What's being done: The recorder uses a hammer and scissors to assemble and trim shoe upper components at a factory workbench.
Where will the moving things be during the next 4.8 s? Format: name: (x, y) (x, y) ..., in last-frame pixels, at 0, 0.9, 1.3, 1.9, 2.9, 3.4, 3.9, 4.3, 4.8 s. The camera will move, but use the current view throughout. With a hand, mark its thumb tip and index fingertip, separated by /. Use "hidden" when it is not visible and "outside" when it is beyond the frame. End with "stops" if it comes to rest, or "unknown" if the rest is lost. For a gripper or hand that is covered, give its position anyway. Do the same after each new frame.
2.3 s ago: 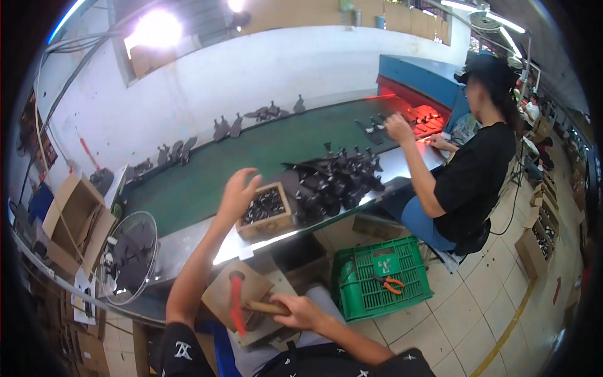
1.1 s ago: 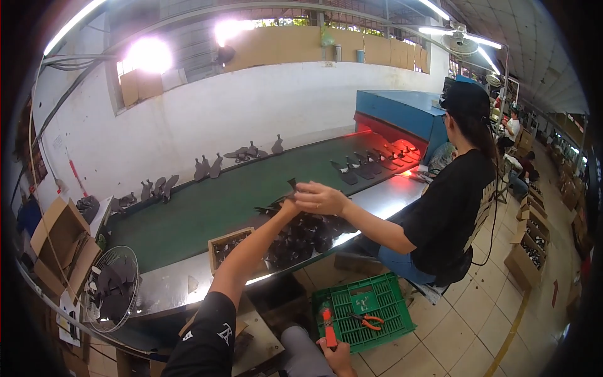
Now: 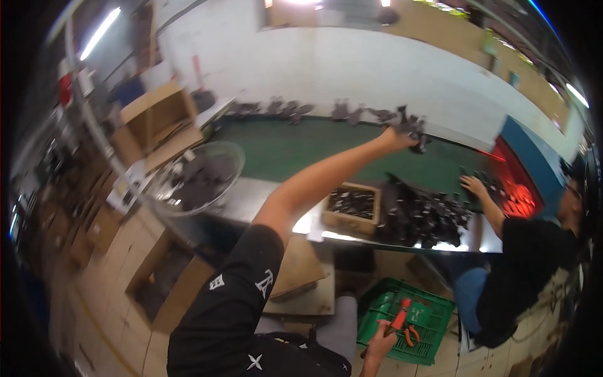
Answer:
red-headed hammer with wooden handle: (396, 322) (366, 313) (383, 340) (390, 332) (397, 340) (381, 322) (371, 316) (380, 323) (376, 322)
black heeled shoe sole: hidden hidden (406, 186) (359, 159) hidden hidden hidden hidden hidden
black heeled shoe sole: hidden hidden hidden hidden (420, 193) (309, 150) (272, 227) (266, 257) (273, 264)
left hand: (419, 146)/(418, 130) (240, 190)/(238, 182) (422, 201)/(414, 186) (317, 117)/(315, 117) (406, 188)/(402, 192) (267, 196)/(268, 197) (248, 222)/(246, 210) (280, 239)/(283, 228) (329, 202)/(329, 197)
right hand: (384, 322)/(379, 324) (357, 317)/(356, 318) (376, 336)/(372, 337) (380, 329)/(376, 330) (383, 336)/(380, 336) (366, 320)/(362, 321) (355, 312)/(351, 313) (366, 319)/(361, 321) (359, 322)/(360, 330)

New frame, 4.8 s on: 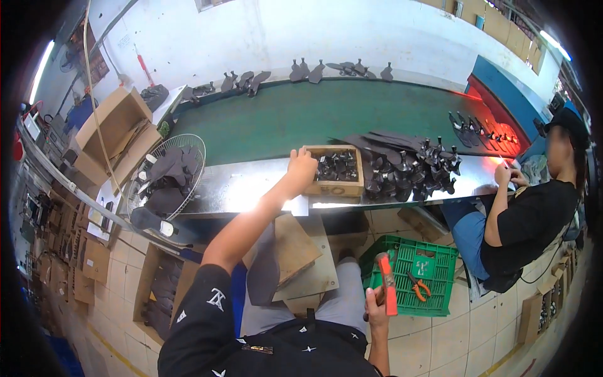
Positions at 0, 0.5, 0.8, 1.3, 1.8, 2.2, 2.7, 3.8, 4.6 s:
red-headed hammer with wooden handle: (384, 288) (388, 257) (344, 262) (314, 223) (291, 225) (282, 232) (290, 243) (275, 265) (278, 272)
black heeled shoe sole: (265, 264) (265, 264) (265, 264) (263, 265) (283, 283) (282, 286) (283, 286) (267, 336) (237, 333)
small black heel tip: hidden (323, 224) (299, 270) (292, 239) (282, 234) hidden hidden (287, 300) hidden
left hand: (308, 170)/(307, 166) (312, 225)/(312, 218) (287, 281)/(290, 267) (266, 227)/(256, 207) (285, 242)/(283, 230) (284, 242)/(282, 230) (284, 246)/(283, 234) (284, 318)/(289, 312) (265, 315)/(263, 312)
right hand: (367, 292)/(370, 299) (358, 258)/(357, 245) (303, 278)/(304, 261) (297, 247)/(296, 238) (290, 237)/(288, 229) (291, 239)/(286, 229) (301, 262)/(299, 243) (293, 274)/(283, 257) (299, 302)/(291, 285)

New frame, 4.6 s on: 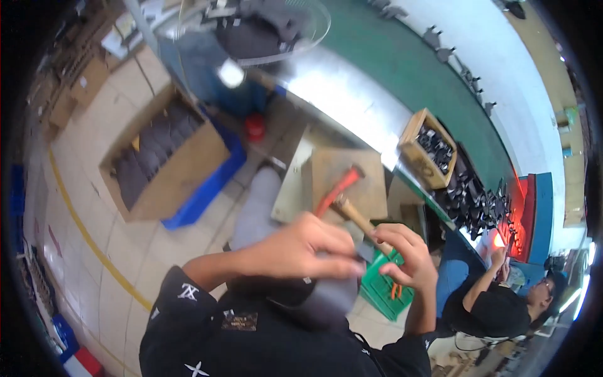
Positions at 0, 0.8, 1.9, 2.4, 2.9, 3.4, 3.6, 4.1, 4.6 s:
red-headed hammer with wooden handle: (351, 211) (351, 211) (406, 318) (400, 290) (468, 262) (471, 266) (465, 256) (409, 165) (362, 165)
black heeled shoe sole: (325, 297) (468, 138) (362, 226) (362, 226) (362, 226) (362, 226) (362, 226) hidden hidden
black heeled shoe sole: hidden hidden hidden hidden hidden hidden hidden (329, 208) (330, 230)
small black heel tip: hidden hidden hidden hidden hidden (421, 264) (412, 268) (381, 167) (371, 170)
left hand: (355, 274)/(342, 265) (351, 117)/(354, 89) (386, 153)/(391, 122) (422, 123)/(423, 117) (453, 216)/(442, 217) (410, 274)/(426, 261) (394, 273)/(412, 260) (361, 166)/(360, 150) (355, 181)/(352, 167)
right hand: (373, 265)/(373, 242) (479, 147)/(478, 150) (394, 301)/(391, 307) (390, 283)/(383, 291) (446, 254)/(448, 240) (415, 263)/(420, 249) (400, 276)/(409, 257) (382, 178)/(387, 168) (365, 183)/(369, 173)

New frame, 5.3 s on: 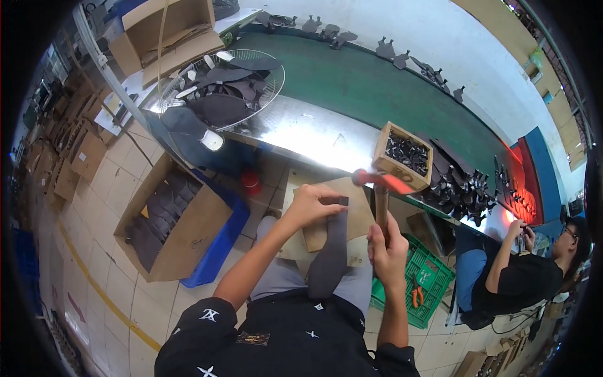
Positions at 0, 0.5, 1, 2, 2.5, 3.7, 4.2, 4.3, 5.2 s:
red-headed hammer with wooden handle: (381, 198) (421, 247) (367, 227) (345, 227) (345, 227) (345, 227) (344, 222) (358, 226) (394, 254)
black heeled shoe sole: (332, 253) (335, 246) (339, 247) (345, 341) (349, 330) (494, 221) (326, 269) (334, 251) (365, 260)
small black heel tip: (344, 201) (341, 203) (346, 225) (362, 291) hidden hidden hidden hidden hidden
left hand: (341, 210)/(343, 197) (340, 214)/(339, 182) (335, 211)/(342, 191) (358, 303)/(362, 320) (360, 307)/(369, 295) (377, 202)/(378, 151) (324, 203)/(332, 187) (327, 193)/(333, 178) (383, 151)/(383, 146)
right hand: (373, 227)/(379, 209) (392, 267)/(399, 241) (364, 249)/(369, 233) (385, 280)/(344, 291) (357, 290)/(349, 278) (410, 199)/(406, 185) (353, 252)/(371, 230) (372, 245)/(381, 239) (383, 278)/(388, 270)

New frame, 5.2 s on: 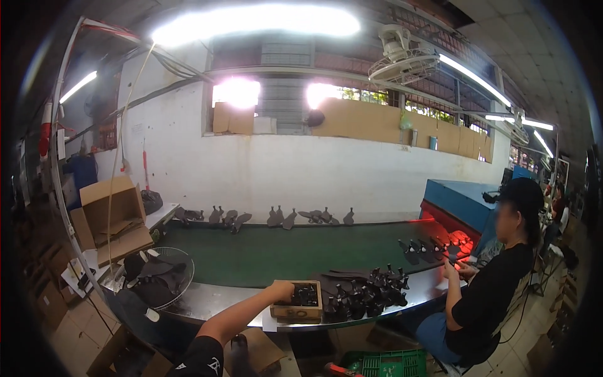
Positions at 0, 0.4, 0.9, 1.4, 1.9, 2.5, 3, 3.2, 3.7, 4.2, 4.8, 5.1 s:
red-headed hammer with wooden handle: (343, 370) (347, 361) (355, 358) (315, 323) (286, 325) (252, 332) (256, 339) (261, 336) (259, 342) (261, 338) (257, 346) (256, 334)
black heeled shoe sole: (239, 358) (239, 358) (239, 358) (239, 358) (241, 370) outside outside outside outside outside (258, 375) outside
small black heel tip: hidden hidden hidden (256, 322) (258, 343) (257, 345) (256, 346) (256, 347) (253, 344) (252, 347) (253, 346) (252, 367)
left hand: (288, 301)/(288, 297) (293, 302)/(294, 298) (294, 288)/(295, 290) (249, 325)/(255, 322) (238, 336)/(230, 325) (244, 347)/(242, 341) (255, 348)/(251, 338) (257, 352)/(254, 343) (253, 350)/(251, 342) (252, 353)/(250, 342) (253, 355)/(251, 346) (252, 375)/(247, 376)
right hand: outside outside (333, 363)/(334, 357) (276, 330)/(277, 324) (261, 347)/(263, 342) (250, 345)/(249, 338) (260, 350)/(262, 344) (265, 351)/(265, 344) (267, 355)/(266, 341) (273, 358)/(272, 341) (268, 362)/(264, 349) (274, 348)/(270, 332)

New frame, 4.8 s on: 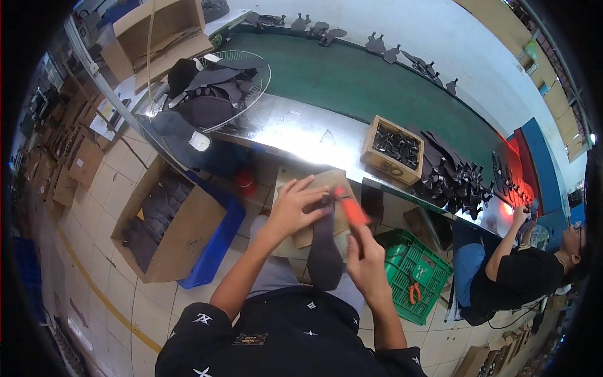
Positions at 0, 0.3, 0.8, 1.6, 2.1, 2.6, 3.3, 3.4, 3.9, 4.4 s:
red-headed hammer with wooden handle: (353, 217) (361, 201) (336, 216) stops
black heeled shoe sole: (324, 245) (314, 285) (316, 302) hidden hidden hidden hidden hidden (342, 300) (324, 341)
small black heel tip: (328, 199) (327, 238) hidden hidden hidden hidden hidden hidden (371, 256) (370, 308)
left hand: (324, 211)/(324, 198) (325, 252)/(314, 249) (335, 269)/(339, 278) (327, 203)/(335, 206) (330, 199)/(340, 198) (331, 211)/(341, 205) (337, 222)/(350, 210) (336, 243)/(350, 230) (365, 270)/(374, 278) (361, 324)/(350, 338)
right hand: (351, 238)/(354, 217) (366, 220)/(371, 198) (355, 261)/(327, 256) (336, 227)/(333, 218) (341, 227)/(337, 216) (340, 242)/(336, 230) (346, 261)/(341, 246) (333, 265)/(330, 252) (374, 260)/(362, 242) (372, 316)/(365, 295)

